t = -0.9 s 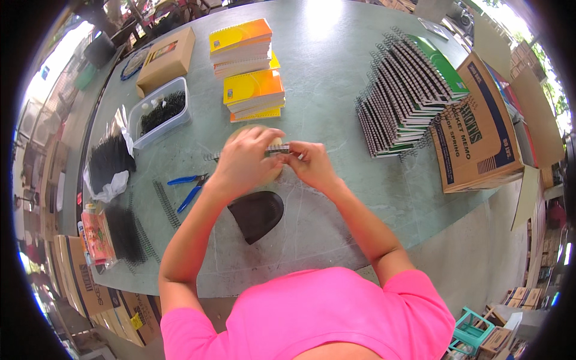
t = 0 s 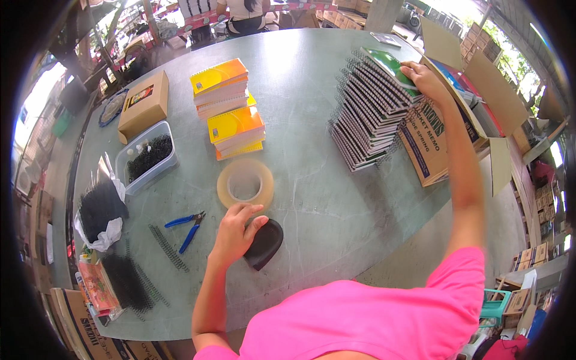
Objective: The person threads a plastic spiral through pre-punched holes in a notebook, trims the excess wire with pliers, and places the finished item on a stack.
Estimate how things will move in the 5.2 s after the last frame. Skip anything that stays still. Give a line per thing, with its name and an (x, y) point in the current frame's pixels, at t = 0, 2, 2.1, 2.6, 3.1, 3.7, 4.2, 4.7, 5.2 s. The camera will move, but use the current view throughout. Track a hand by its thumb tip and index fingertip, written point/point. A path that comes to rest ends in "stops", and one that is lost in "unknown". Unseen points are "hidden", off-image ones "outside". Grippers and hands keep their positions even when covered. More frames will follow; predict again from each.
green spiral notebook: (392, 67) (384, 70) (384, 70) (384, 70) (399, 72) (381, 57) (379, 51) stops
orange and yellow notebook: (234, 124) (237, 159) (244, 171) (245, 188) (241, 185) (241, 188) (242, 188) (236, 182) (234, 184)
stack of green spiral notebooks: (373, 112) (373, 112) (373, 112) (373, 112) (371, 116) (364, 99) (358, 91) stops
black spiral coil: (168, 247) (168, 247) (168, 247) (168, 247) (168, 247) (168, 247) (168, 247) (160, 237) (150, 225)
left hand: (262, 219)/(258, 208) (229, 177)/(224, 164) (236, 186)/(229, 173) (239, 198)/(232, 192) (232, 196)/(228, 190) (237, 199)/(232, 195) (235, 200)/(230, 196) (166, 217)/(160, 218) (166, 221)/(164, 218)
right hand: (400, 69)/(400, 67) (258, 166)/(255, 153) (266, 166)/(263, 151) (344, 178)/(359, 173) (344, 171)/(394, 156) (344, 150)/(389, 136) (325, 147)/(358, 125) (240, 181)/(240, 175) (234, 180)/(228, 172)

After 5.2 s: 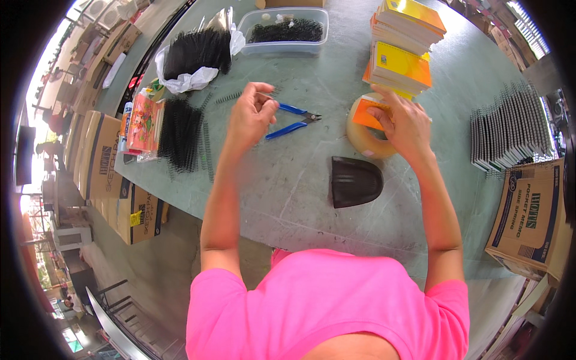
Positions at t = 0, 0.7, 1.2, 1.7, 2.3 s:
orange and yellow notebook: (373, 115) (383, 122) (389, 123) (381, 123) (375, 122)
black spiral coil: (256, 94) (296, 100) (328, 108) (323, 111) (310, 111)
left hand: (275, 101)/(273, 96) (351, 114)/(346, 110) (332, 105)/(327, 102) (320, 119)/(315, 123) (281, 102)/(277, 95)
right hand: (377, 111)/(376, 99) (370, 115)/(362, 106) (339, 110)/(347, 106) (336, 117)/(349, 119) (342, 112)/(347, 111)

